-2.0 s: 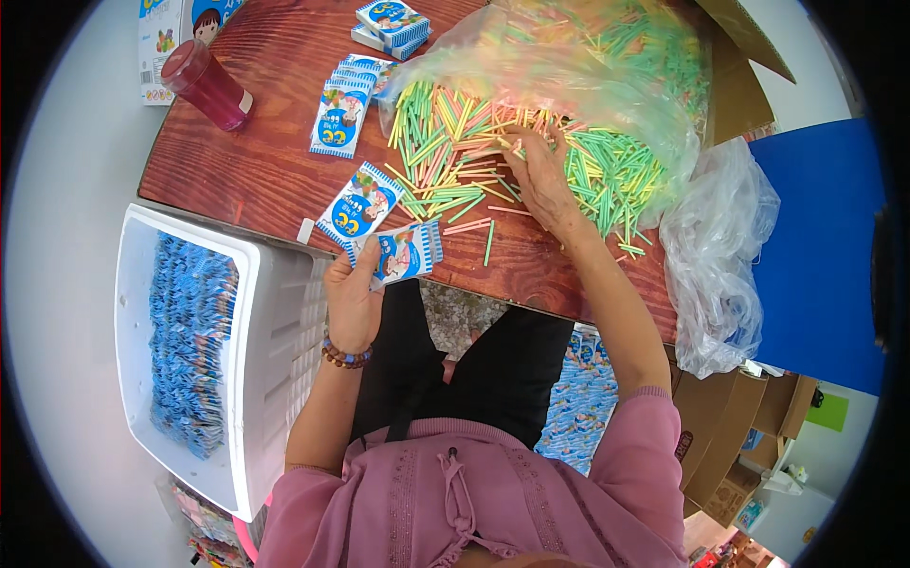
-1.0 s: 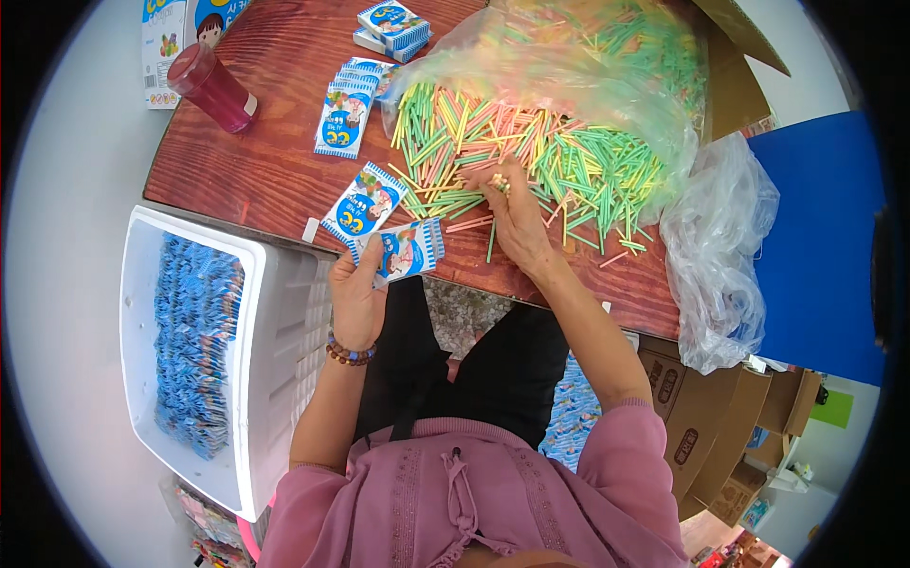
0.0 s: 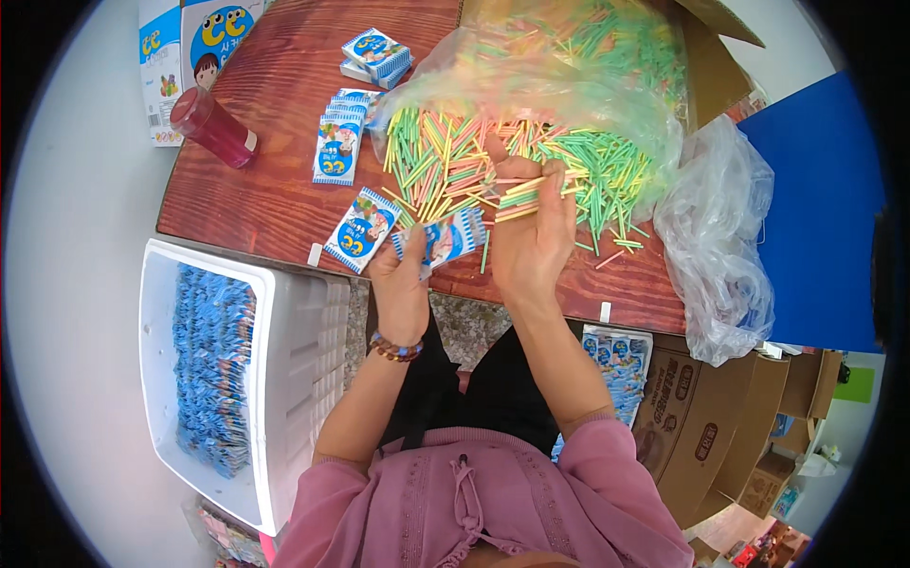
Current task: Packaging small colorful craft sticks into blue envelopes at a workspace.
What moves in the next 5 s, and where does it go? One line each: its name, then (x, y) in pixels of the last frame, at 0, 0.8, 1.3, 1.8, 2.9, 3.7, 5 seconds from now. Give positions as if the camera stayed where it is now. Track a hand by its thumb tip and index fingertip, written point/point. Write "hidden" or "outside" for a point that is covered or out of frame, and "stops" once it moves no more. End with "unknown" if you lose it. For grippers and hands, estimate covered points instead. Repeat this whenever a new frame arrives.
blue and white printed envelope: (445, 239) (452, 241) (389, 213) (314, 249) (369, 250) (411, 221) (461, 197)
bunch of colorful craft sticks: (529, 197) (516, 224) (400, 192) (322, 227) (393, 227) hidden hidden
a few pink craft sticks: hidden hidden hidden hidden (453, 172) (453, 168) (502, 175)
left hand: (413, 233)/(425, 227) (420, 232)/(440, 233) (354, 222)/(379, 212) (289, 261)/(312, 252) (337, 248)/(357, 233) (379, 220)/(397, 206) (407, 225)/(421, 189)
right hand: (561, 175)/(535, 162) (519, 216)/(502, 198) (503, 191)/(496, 155) (411, 248)/(405, 242) (442, 190)/(441, 190) (440, 199)/(430, 183) (493, 195)/(490, 192)

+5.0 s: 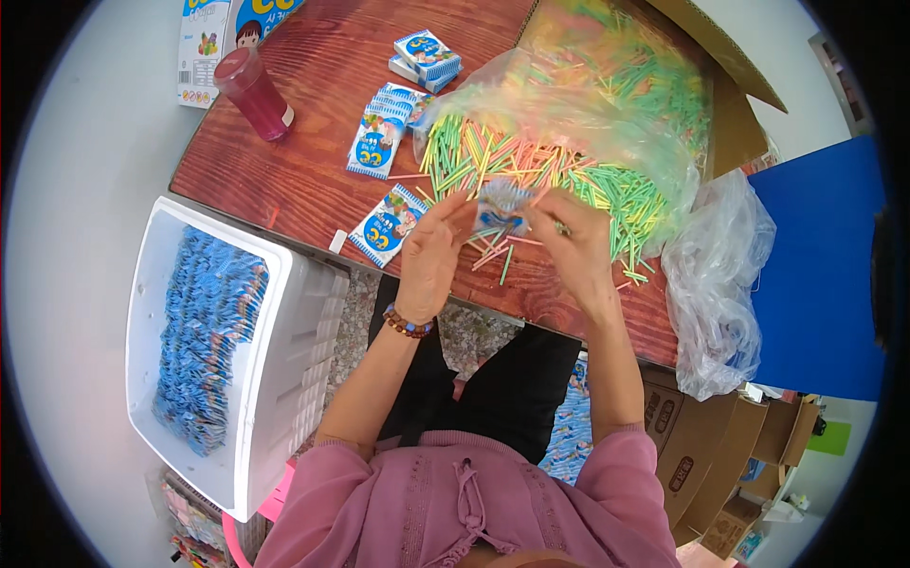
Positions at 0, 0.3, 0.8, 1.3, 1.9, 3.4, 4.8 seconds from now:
blue and white printed envelope: (500, 209) (485, 211) (374, 163) (366, 149) stops
blue and white printed envelope: (387, 223) (387, 223) (387, 223) (387, 223) (384, 214) (420, 220) (482, 269)
a few pink craft sticks: (542, 195) (538, 195) (414, 118) hidden hidden hidden hidden
left hand: (445, 226)/(460, 194) (486, 233)/(488, 201) (368, 171)/(370, 159) (360, 180)/(341, 153) (366, 218)/(354, 207) (388, 219)/(385, 225) (453, 268)/(458, 260)
right hand: (531, 211)/(528, 208) (526, 213)/(517, 209) (404, 141)/(398, 147) (423, 168)/(426, 168) (504, 190)/(511, 188) (521, 212)/(526, 209) (494, 272)/(488, 268)

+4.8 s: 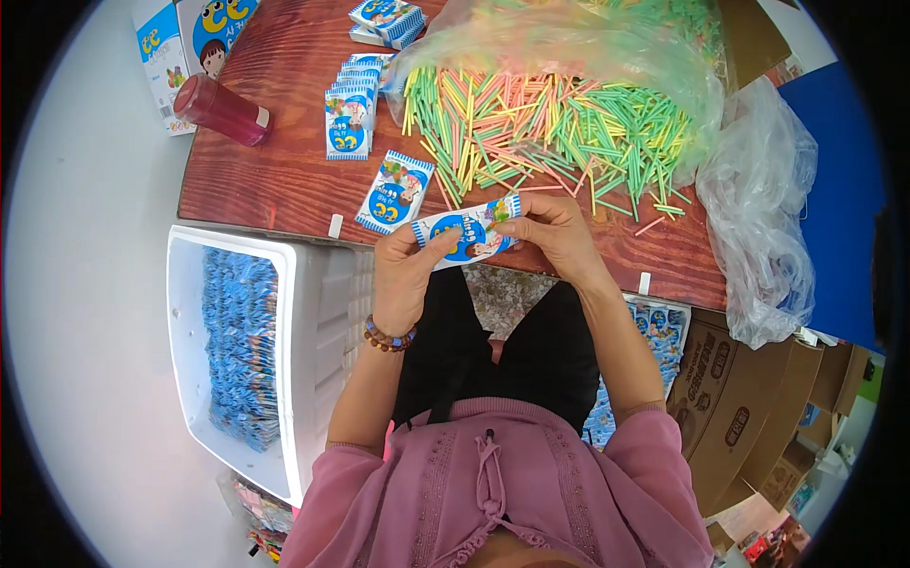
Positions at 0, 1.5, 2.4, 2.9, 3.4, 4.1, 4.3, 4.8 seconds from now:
blue and white printed envelope: (468, 233) (463, 242) (463, 248) (463, 246) (443, 229) (458, 185) stops
bunch of yellow and pink craft sticks: hidden hidden hidden (463, 72) (510, 61) (532, 151) (528, 148) (510, 163)
left hand: (451, 233)/(457, 223) (423, 231)/(440, 233) (429, 238)/(443, 248) (431, 237)/(443, 245) (406, 227)/(426, 229) (415, 193)/(431, 186) (419, 195)/(437, 197) (418, 197)/(433, 194)
right hand: (502, 228)/(495, 224) (548, 168)/(541, 157) (461, 94)/(475, 79) (467, 85)/(477, 76) (498, 67)/(502, 77) (548, 131)/(525, 118) (543, 132)/(521, 120) (502, 153)/(485, 130)

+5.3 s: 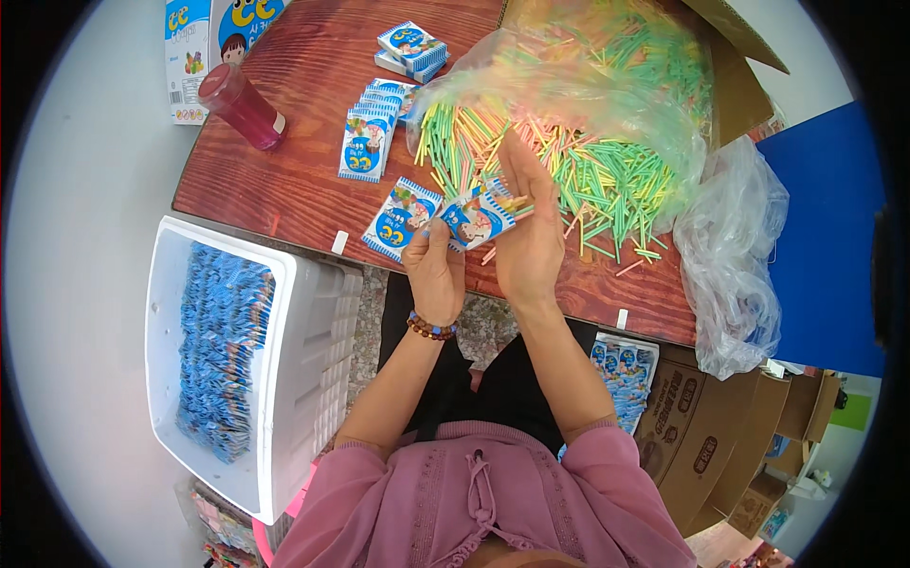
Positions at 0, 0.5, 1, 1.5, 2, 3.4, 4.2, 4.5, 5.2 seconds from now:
blue and white printed envelope: (475, 216) (474, 218) (464, 205) (477, 208) (472, 222) (358, 157) stops
blue and white printed envelope: (401, 217) (401, 217) (401, 217) (401, 217) (401, 217) (401, 217) (432, 219) (459, 241) (461, 254)
left hand: (436, 218)/(451, 212) (433, 220)/(449, 212) (436, 211)/(453, 194) (426, 216)/(448, 197) (473, 233)/(473, 208) (350, 165)/(328, 164) (413, 227)/(404, 218) (435, 231)/(437, 228) (428, 235)/(437, 234)
right hand: (555, 183)/(518, 145) (517, 185)/(494, 144) (497, 215)/(514, 170) (505, 219)/(503, 208) (494, 208)/(490, 216) (496, 278)/(487, 274) (480, 208)/(476, 205) (485, 221)/(486, 221) (501, 262)/(498, 241)

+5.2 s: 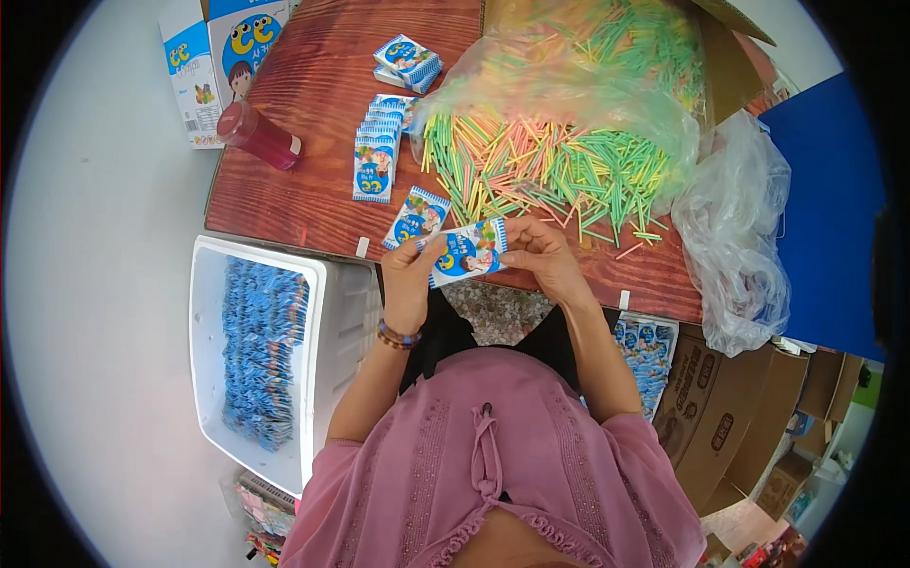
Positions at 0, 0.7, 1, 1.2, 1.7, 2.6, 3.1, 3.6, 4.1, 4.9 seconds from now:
blue and white printed envelope: (465, 251) (468, 255) (466, 255) (463, 262) (459, 256) (444, 250) (445, 249) stops
bunch of pink, yellow and green craft sticks: hidden hidden hidden hidden hidden hidden hidden (520, 129) (525, 154) (540, 144)
left hand: (436, 236)/(445, 234) (454, 254)/(460, 250) (453, 258)/(457, 250) (445, 258)/(452, 253) (435, 249)/(446, 249) (418, 250)/(432, 265) (418, 248)/(431, 264) (418, 248)/(432, 263) (417, 249)/(430, 264) (419, 246)/(436, 259)
right hand: (503, 255)/(499, 236) (494, 256)/(488, 250) (491, 254)/(484, 250) (491, 260)/(487, 260) (478, 279)/(469, 264) (527, 157)/(502, 147) (520, 157)/(507, 147) (524, 145)/(516, 131) (516, 151)/(511, 141) (547, 125)/(544, 121)

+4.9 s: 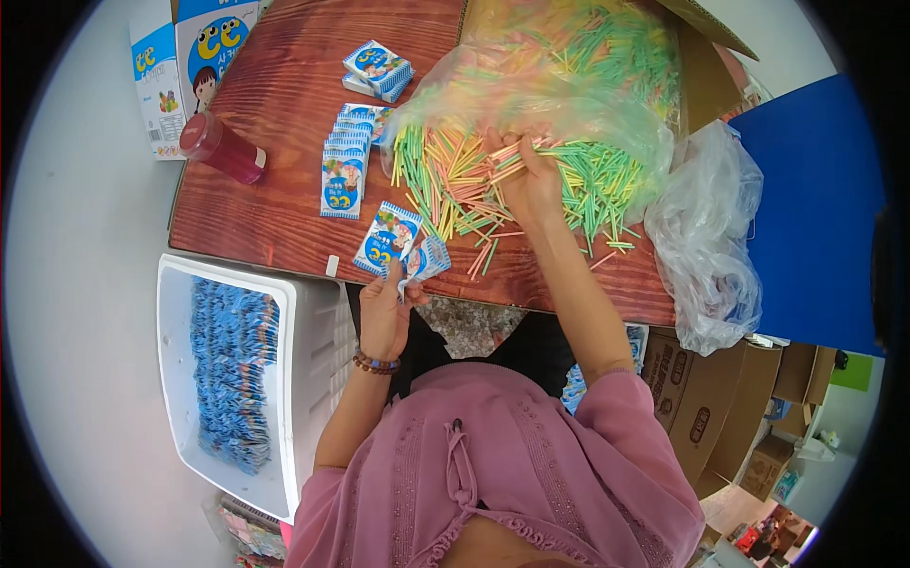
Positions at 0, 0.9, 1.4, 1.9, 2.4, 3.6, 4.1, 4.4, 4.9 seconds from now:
blue and white printed envelope: (424, 263) (432, 226) (440, 220) (434, 220) (433, 217) (402, 236) (418, 236) (418, 234) (417, 217)
bunch of pink, yellow and green craft sticks: (516, 158) (501, 191) (497, 190) (492, 200) (471, 198) hidden hidden hidden hidden
a few pink craft sticks: hidden hidden hidden hidden hidden (464, 258) (468, 194) (446, 209) hidden
left hand: (393, 264)/(410, 277) (400, 232)/(413, 229) (407, 226)/(418, 227) (406, 223)/(416, 218) (404, 219)/(415, 211) (368, 243)/(389, 228) (387, 239)/(408, 228) (390, 236)/(407, 219) (394, 231)/(412, 209)
right hand: (524, 138)/(520, 134) (536, 181)/(517, 170) (521, 174)/(509, 173) (498, 184)/(486, 183) (492, 170)/(450, 150) (475, 261)/(472, 254) (464, 205)/(466, 204) (438, 224)/(441, 217) (439, 225)/(438, 215)

